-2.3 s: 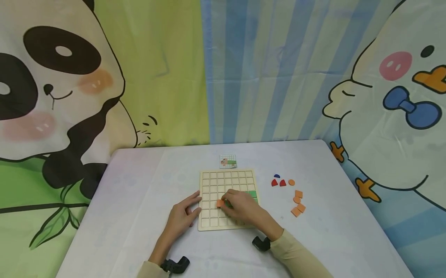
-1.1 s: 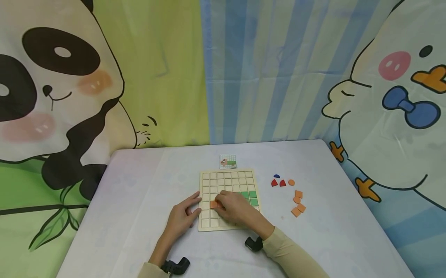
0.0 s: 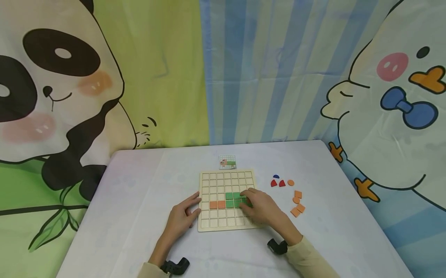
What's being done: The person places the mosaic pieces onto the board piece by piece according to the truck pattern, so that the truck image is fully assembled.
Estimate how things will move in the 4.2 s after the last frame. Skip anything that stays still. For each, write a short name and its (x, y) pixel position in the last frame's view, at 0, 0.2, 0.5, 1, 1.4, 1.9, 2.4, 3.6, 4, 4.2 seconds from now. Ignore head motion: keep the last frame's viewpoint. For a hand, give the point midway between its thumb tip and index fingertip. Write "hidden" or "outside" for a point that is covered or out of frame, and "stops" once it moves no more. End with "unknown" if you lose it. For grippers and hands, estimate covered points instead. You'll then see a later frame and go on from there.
orange square tile: (298, 194) (298, 194) (298, 194) (298, 194) (298, 195) (298, 195) (298, 195) (289, 193) (273, 196) (265, 198)
right hand: (238, 203) (247, 202) (265, 203) (292, 200) (299, 199) (300, 199) (300, 199) (291, 198) (275, 199) (267, 201)

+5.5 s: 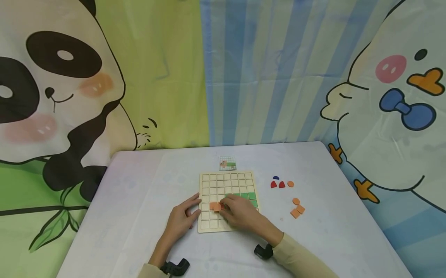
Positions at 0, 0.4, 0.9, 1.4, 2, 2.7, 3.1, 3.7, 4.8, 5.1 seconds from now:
orange square tile: (217, 207) (210, 206) (206, 206) stops
right hand: (218, 210) (210, 208) (206, 208) (206, 207) (212, 205) (247, 203) (275, 205) (301, 215) stops

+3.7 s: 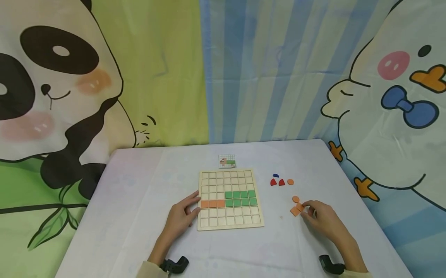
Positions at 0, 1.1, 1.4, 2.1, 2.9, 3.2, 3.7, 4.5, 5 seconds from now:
orange square tile: (300, 207) (300, 206) (300, 206) (293, 204) (269, 203) (259, 203) (243, 202) (227, 197) (222, 195)
right hand: (301, 213) (302, 212) (302, 211) (297, 208) (270, 206) (259, 206) (243, 205) (226, 199) (221, 197)

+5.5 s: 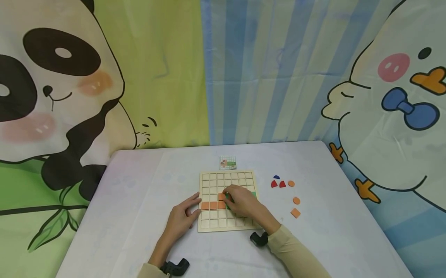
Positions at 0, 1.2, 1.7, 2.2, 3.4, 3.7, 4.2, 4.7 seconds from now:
right hand: (221, 199) (221, 198) (228, 200) (251, 200) (294, 216) stops

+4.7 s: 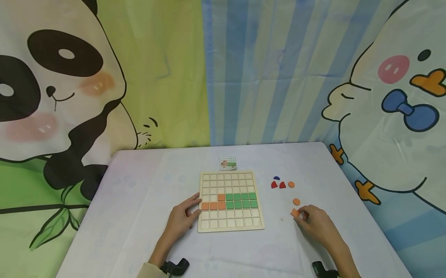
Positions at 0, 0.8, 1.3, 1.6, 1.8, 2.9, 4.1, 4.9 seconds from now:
orange square tile: (295, 213) (278, 204) (260, 198) (245, 196) (240, 194) (222, 190) stops
right hand: (295, 219) (279, 208) (260, 203) (245, 200) (239, 198) (220, 191) (221, 191) (252, 188)

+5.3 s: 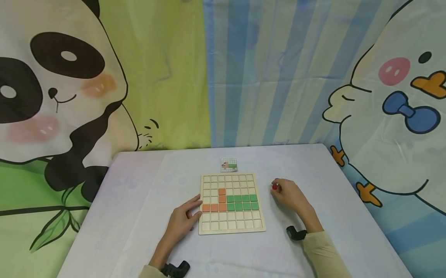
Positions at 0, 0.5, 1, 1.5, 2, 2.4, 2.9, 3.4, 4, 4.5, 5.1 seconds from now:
red quarter-circle tile: (275, 187) (275, 187) (275, 186) (274, 187) (268, 187) (262, 186) (247, 188) (233, 191) (221, 192) (215, 193) (214, 192)
right hand: (270, 189) (274, 188) (275, 188) (274, 188) (270, 188) (263, 188) (247, 191) (233, 194) (220, 194) (215, 194) (214, 193)

